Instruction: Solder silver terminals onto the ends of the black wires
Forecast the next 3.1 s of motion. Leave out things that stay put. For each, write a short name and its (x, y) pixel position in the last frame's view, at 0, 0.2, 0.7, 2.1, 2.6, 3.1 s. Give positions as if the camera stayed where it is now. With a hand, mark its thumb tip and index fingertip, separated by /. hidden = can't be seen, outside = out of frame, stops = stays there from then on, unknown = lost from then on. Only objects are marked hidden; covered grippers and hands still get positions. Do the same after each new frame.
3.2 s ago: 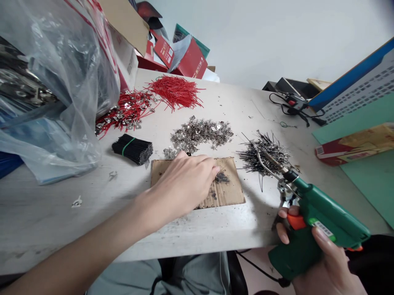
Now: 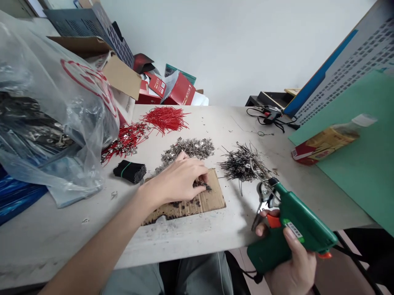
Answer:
left hand: (205, 186)/(202, 186) (202, 185)/(202, 188) (205, 188)/(205, 190) stops

